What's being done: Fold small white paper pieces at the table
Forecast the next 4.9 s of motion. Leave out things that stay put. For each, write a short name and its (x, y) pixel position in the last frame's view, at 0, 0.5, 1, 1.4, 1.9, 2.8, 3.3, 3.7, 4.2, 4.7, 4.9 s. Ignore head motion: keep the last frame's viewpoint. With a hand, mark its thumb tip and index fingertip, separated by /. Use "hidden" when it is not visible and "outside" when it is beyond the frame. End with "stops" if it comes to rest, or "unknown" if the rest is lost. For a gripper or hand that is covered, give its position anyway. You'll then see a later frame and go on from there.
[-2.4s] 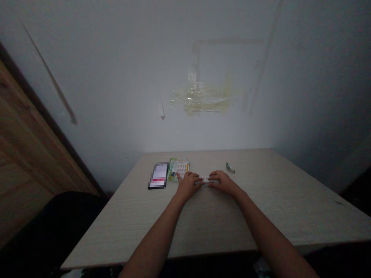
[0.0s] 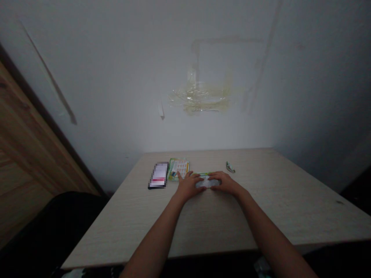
left hand: (205, 189)/(205, 180) (204, 183)/(204, 182) (202, 178)/(203, 178) (202, 179)/(201, 173) (202, 179)/(202, 180) (206, 182)/(207, 181) stops
right hand: (212, 188)/(208, 180) (211, 182)/(209, 181) (211, 180)/(212, 182) (211, 178)/(210, 173) (212, 178)/(209, 177) (214, 177)/(210, 176) (211, 178)/(207, 174) (210, 178)/(207, 176) stops

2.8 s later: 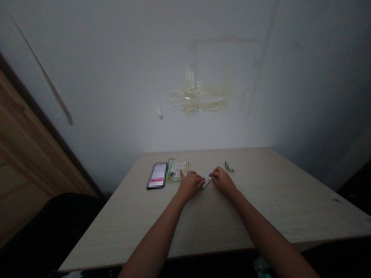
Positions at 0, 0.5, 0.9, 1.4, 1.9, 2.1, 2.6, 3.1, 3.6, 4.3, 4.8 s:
right hand: (213, 177)/(209, 176) (210, 177)/(206, 174) (209, 178)/(206, 175) (208, 179)/(205, 176) (208, 179)/(204, 178) (208, 180)/(204, 177) (208, 180)/(204, 178) (208, 182)/(204, 178) stops

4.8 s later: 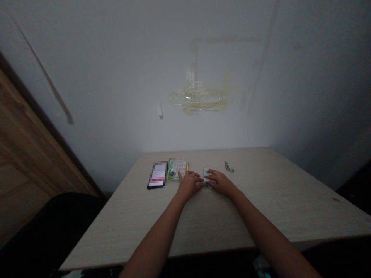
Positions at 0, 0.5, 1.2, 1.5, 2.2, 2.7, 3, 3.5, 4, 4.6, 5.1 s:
right hand: (208, 183)/(205, 178) (209, 182)/(204, 178) (209, 182)/(204, 178) (208, 183)/(204, 178) (210, 178)/(206, 178) (210, 178)/(206, 177) (211, 178)/(208, 176) (212, 179)/(209, 177) (213, 183)/(209, 176) (213, 189)/(209, 176) (214, 182)/(211, 182)

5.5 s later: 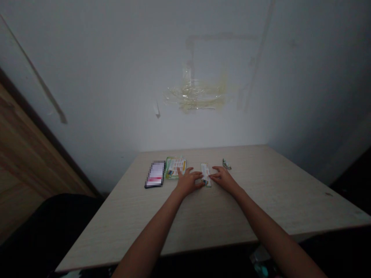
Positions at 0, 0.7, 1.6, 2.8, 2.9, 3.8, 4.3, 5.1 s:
right hand: (211, 177)/(210, 176) (211, 174)/(209, 172) (209, 173)/(209, 174) (211, 172)/(209, 169) (211, 173)/(209, 173) (209, 176)/(209, 175) (207, 171)/(207, 171) (206, 170)/(206, 168)

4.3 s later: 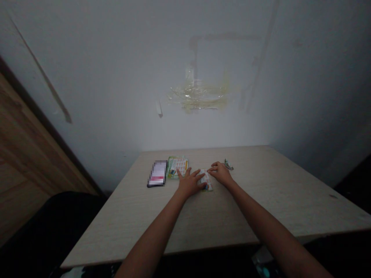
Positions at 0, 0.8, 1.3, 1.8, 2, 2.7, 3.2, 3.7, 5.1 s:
right hand: (209, 171)/(209, 171) (208, 170)/(208, 168) (209, 173)/(208, 170) (210, 178)/(208, 173) (211, 180)/(208, 174) (211, 181)/(209, 176) (212, 186)/(209, 176) (213, 191)/(209, 176) (210, 173)/(209, 172)

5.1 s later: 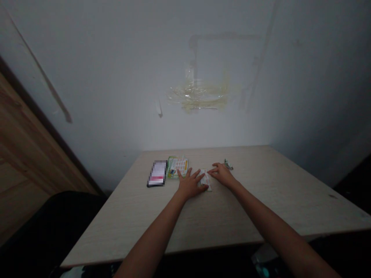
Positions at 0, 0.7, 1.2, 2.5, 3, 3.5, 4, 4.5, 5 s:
right hand: (210, 173)/(209, 172) (208, 170)/(207, 168) (209, 173)/(208, 169) (212, 190)/(209, 176) (213, 189)/(209, 177) (212, 184)/(211, 183) (211, 177)/(209, 177) (209, 172)/(208, 171) (209, 171)/(207, 168)

